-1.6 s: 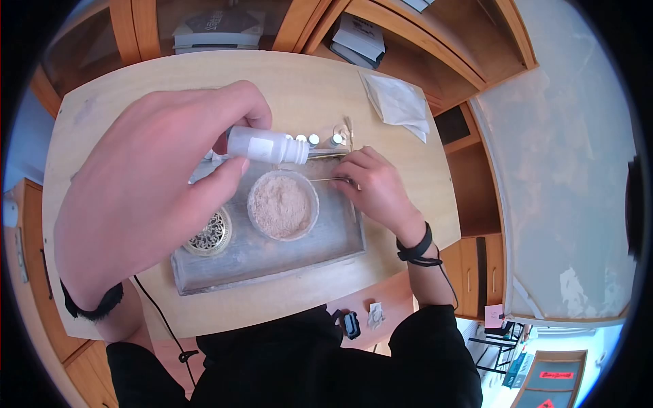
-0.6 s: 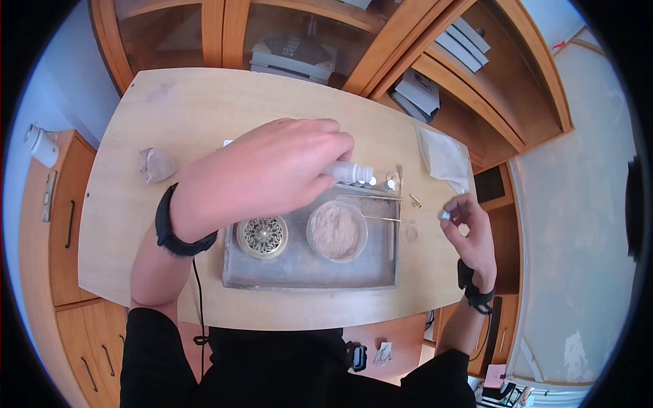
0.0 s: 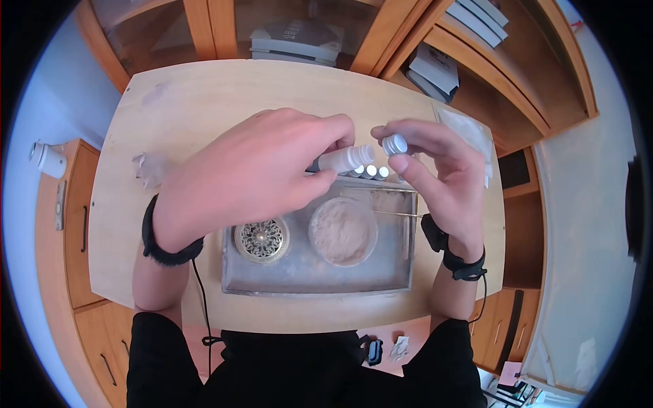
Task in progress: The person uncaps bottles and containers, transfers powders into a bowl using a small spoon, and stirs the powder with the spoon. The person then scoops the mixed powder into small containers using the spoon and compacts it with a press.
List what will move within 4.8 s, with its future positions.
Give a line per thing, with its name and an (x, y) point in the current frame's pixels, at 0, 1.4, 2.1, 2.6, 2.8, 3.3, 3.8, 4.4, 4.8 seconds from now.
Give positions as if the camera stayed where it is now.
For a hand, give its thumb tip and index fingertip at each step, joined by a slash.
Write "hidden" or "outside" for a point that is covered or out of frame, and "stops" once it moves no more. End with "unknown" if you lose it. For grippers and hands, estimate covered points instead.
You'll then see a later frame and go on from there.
small clear bottle: (345, 160) (355, 178) (359, 179) (360, 178) (359, 174) (363, 164) (373, 146) (404, 154) (392, 171)
silver bottle cap: (394, 145) (375, 174) (379, 178) (381, 176) (380, 171) (392, 159) (392, 143) (418, 152) (396, 165)
left hand: (323, 172)/(333, 151) (333, 188)/(339, 167) (333, 190)/(339, 169) (333, 185)/(337, 168) (332, 182)/(339, 165) (345, 178)/(361, 157) (342, 160)/(357, 135) (243, 148)/(244, 103) (188, 159)/(187, 121)
right hand: (389, 159)/(395, 120) (369, 186)/(376, 166) (370, 193)/(380, 178) (368, 189)/(384, 177) (370, 182)/(386, 171) (376, 172)/(386, 161) (383, 149)/(389, 148) (416, 159)/(419, 145) (395, 171)/(397, 160)

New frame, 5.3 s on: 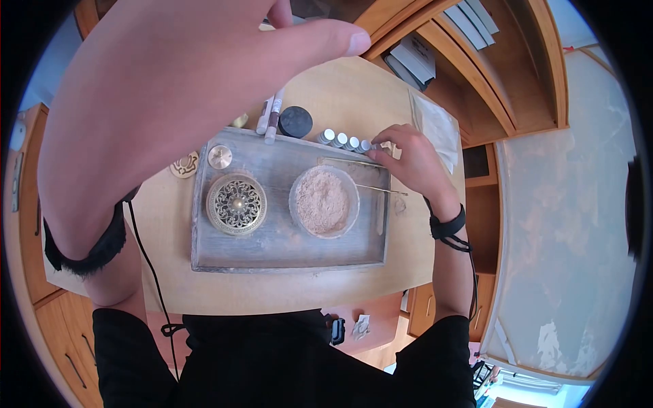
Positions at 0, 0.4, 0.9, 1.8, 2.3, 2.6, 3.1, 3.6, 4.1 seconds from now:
left hand: (169, 88)/(179, 50) (101, 127)/(110, 91) (51, 177)/(57, 150) (345, 50)/(338, 14) (328, 46)/(323, 5) (305, 65)/(261, 42) (298, 45)/(258, 38) (298, 14)/(255, 26) (304, 30)/(250, 46)
right hand: (372, 152)/(377, 146) (372, 156)/(373, 147) (372, 156)/(369, 146) (395, 143)/(397, 132) (294, 128)/(297, 106) (294, 122)/(292, 104) (304, 116)/(301, 97) (296, 117)/(295, 95) (305, 113)/(304, 86)

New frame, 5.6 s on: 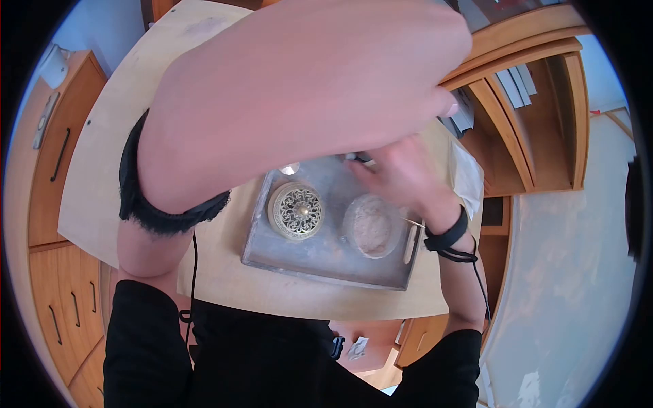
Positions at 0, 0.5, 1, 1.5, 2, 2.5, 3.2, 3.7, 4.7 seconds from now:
slim tube with brown and white label: (357, 156) (405, 137) (453, 119) (446, 127) (456, 134) (478, 144) (483, 134) (476, 142) (437, 117)
small translucent tube stopper: hidden hidden (487, 118) (480, 127) hidden hidden (499, 137) (489, 145) (435, 254)
left hand: (443, 98)/(393, 75) (462, 127)/(416, 109) (445, 139)/(405, 121) (432, 135)/(438, 108) (441, 142)/(438, 123) (442, 136)/(435, 121) (467, 143)/(441, 128) (451, 142)/(435, 130) (430, 130)/(438, 109)
right hand: (356, 162)/(355, 147) (417, 115)/(423, 105) (483, 123)/(480, 107) (476, 133)/(470, 114) (465, 129)/(476, 135) (485, 131)/(480, 143) (512, 113)/(479, 136) (498, 130)/(468, 142) (433, 255)/(436, 251)

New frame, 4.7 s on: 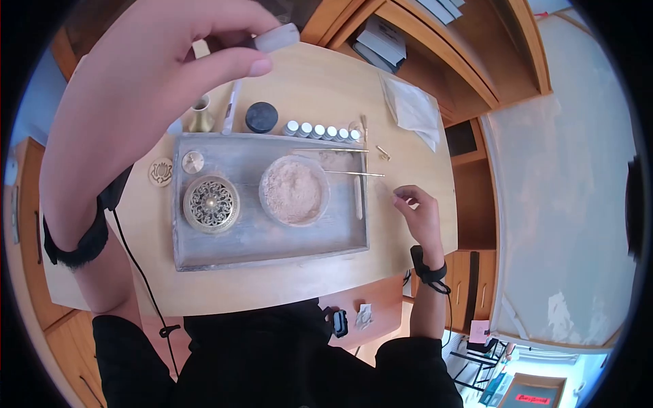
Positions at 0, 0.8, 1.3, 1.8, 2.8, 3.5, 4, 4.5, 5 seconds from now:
long brass spoon: (355, 173) (360, 171) (397, 131) (386, 136) (377, 159) (365, 164) (368, 160) (360, 160) (370, 168)
slim tube with brown and white label: (250, 44) (249, 58) (296, 100) (270, 133) (265, 162) (277, 171) (267, 170) (270, 171) (279, 173)
left hand: (240, 62)/(254, 36) (253, 68)/(268, 46) (283, 104)/(309, 86) (275, 150)/(291, 130) (259, 175)/(282, 157) (260, 174)/(279, 164) (249, 176)/(274, 169) (248, 175)/(277, 169) (257, 177)/(285, 172)
right hand: (393, 200)/(396, 194) (376, 172)/(377, 169) (431, 117)/(416, 120) (424, 135)/(406, 132) (401, 151)/(384, 151) (388, 154)/(371, 158) (390, 151)/(367, 154) (387, 154)/(365, 157) (390, 157)/(366, 162)

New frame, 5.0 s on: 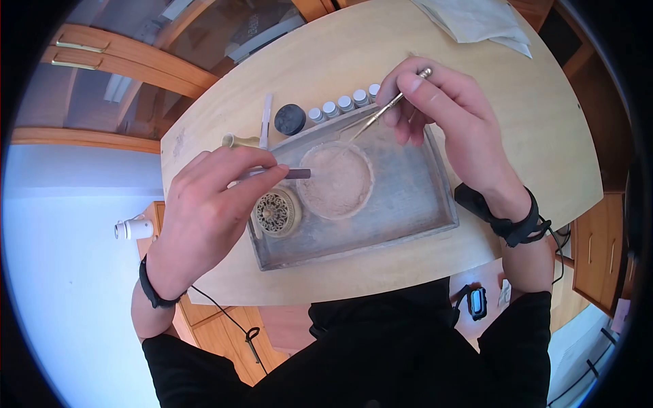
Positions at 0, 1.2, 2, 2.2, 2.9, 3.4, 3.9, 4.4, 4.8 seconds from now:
long brass spoon: (384, 110) (385, 107) (388, 104) (389, 111) (382, 112) (369, 117) (368, 104) (375, 100) (385, 104)
slim tube with brown and white label: (276, 173) (285, 178) (283, 177) (283, 177) (287, 186) (282, 176) (271, 180) (264, 177) (258, 184)
left hand: (253, 189)/(277, 171) (254, 191)/(273, 175) (257, 191)/(275, 174) (252, 194)/(275, 177) (255, 198)/(270, 183) (250, 194)/(267, 176) (245, 196)/(267, 122) (246, 191)/(242, 102) (237, 195)/(248, 147)
right hand: (403, 76)/(378, 104) (406, 81)/(380, 107) (411, 76)/(385, 102) (411, 74)/(387, 103) (407, 75)/(378, 99) (403, 74)/(375, 101) (403, 67)/(374, 96) (427, 48)/(396, 79) (421, 33)/(398, 71)

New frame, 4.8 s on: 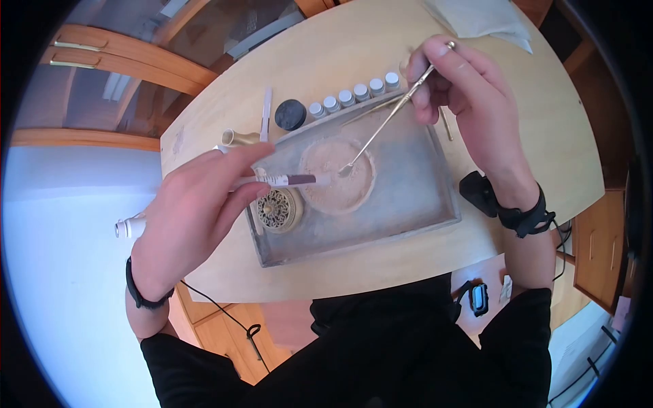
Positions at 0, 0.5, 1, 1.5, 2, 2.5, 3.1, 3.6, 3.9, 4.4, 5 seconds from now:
long brass spoon: (396, 110) (458, 52) (365, 112) (362, 122) stops
slim tube with brown and white label: (273, 181) (241, 152) (191, 130) (166, 148) (173, 134) (213, 123) (201, 128) (186, 114) (185, 107) (190, 111) (218, 120)
small translucent tube stopper: hidden hidden hidden hidden (499, 121) (241, 24) (177, 73) (146, 41) (145, 35) (165, 51) hidden
left hand: (253, 190)/(265, 145) (215, 167)/(236, 153) (168, 151)/(190, 131) (157, 172)/(166, 158) (162, 158)/(169, 143) (212, 158)/(213, 144) (204, 149)/(202, 142) (194, 139)/(194, 129) (193, 136)/(192, 128) (200, 133)/(201, 124) (92, 159)/(100, 122)
right hand: (428, 43)/(406, 78) (538, 28)/(515, 36) (435, 89)/(426, 91) (466, 87)/(468, 73) (494, 121)/(493, 110) (245, 32)/(250, 22) (188, 94)/(175, 66) (151, 68)/(157, 36) (150, 53)/(148, 29) (181, 72)/(159, 45) (234, 114)/(220, 116)

